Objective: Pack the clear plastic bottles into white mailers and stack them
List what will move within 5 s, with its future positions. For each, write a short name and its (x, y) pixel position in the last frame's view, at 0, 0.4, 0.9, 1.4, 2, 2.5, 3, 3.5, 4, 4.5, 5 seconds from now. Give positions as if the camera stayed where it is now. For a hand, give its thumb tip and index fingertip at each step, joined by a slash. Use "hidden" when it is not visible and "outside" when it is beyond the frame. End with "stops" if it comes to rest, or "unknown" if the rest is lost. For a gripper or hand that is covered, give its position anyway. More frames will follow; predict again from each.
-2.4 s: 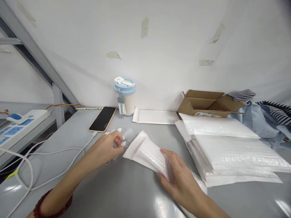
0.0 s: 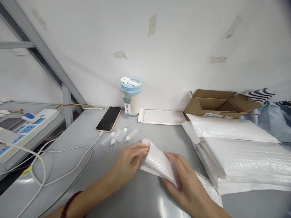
white bubble mailer: (172, 172) (171, 169) (172, 167) (172, 175) (170, 168) (151, 160) (161, 176) (163, 188) (165, 190) (178, 202) (228, 137)
clear plastic bottle: (131, 134) (134, 136) (132, 147) hidden hidden hidden hidden hidden hidden hidden hidden
left hand: (140, 144)/(145, 147) (132, 138)/(134, 136) (137, 147)/(140, 148) (143, 153)/(147, 156) (139, 143)/(140, 139) (132, 135)/(131, 143) (141, 139)/(141, 142) (156, 158)/(158, 159) (157, 158)/(161, 153) (155, 198)/(165, 167) (169, 142)/(159, 158)
right hand: (168, 175)/(163, 156) (169, 173)/(166, 155) (169, 171)/(166, 153) (168, 179)/(162, 158) (168, 175)/(166, 156) (169, 171)/(171, 150) (166, 172)/(163, 157) (165, 168)/(161, 165) (170, 165)/(169, 172) (170, 160)/(165, 155) (177, 156)/(169, 171)

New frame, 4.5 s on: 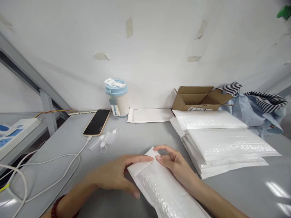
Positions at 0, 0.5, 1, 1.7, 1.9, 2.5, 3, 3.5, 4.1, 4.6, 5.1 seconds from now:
white bubble mailer: (166, 193) (204, 127) (215, 118) stops
white bubble mailer: (151, 115) (151, 115) (151, 115) (153, 113) (153, 111) (163, 185) (161, 179) (167, 177) (167, 171) (165, 173) (162, 165)
clear plastic bottle: (111, 137) (111, 137) (111, 137) (111, 137) (111, 137) (111, 137) (111, 137) (111, 137) (111, 137) (111, 137) (118, 137)
left hand: (143, 192)/(153, 163) (154, 138)/(145, 155) (194, 116)/(194, 125) (151, 121)/(151, 116) (145, 115)/(146, 115) (135, 165)/(151, 167) (137, 151)/(138, 144) (140, 158)/(135, 161) (143, 156)/(140, 162) (133, 144)/(133, 147) (118, 138)/(118, 132)
right hand: (156, 155)/(153, 151) (163, 150)/(156, 166) (165, 146)/(159, 160) (168, 143)/(166, 152) (171, 142)/(169, 150) (151, 177)/(152, 146) (147, 189)/(141, 163) (149, 188)/(144, 157) (156, 182)/(148, 154) (157, 174)/(151, 151) (159, 168)/(155, 147)

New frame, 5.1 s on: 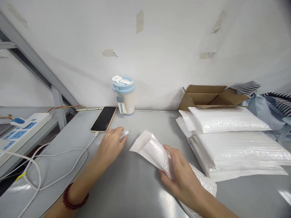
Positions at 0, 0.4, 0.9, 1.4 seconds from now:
clear plastic bottle: (124, 135) (129, 133) (133, 139) hidden
left hand: (124, 135)/(124, 130) (124, 126)/(123, 124) (126, 130)/(131, 129) (115, 130)/(113, 132)

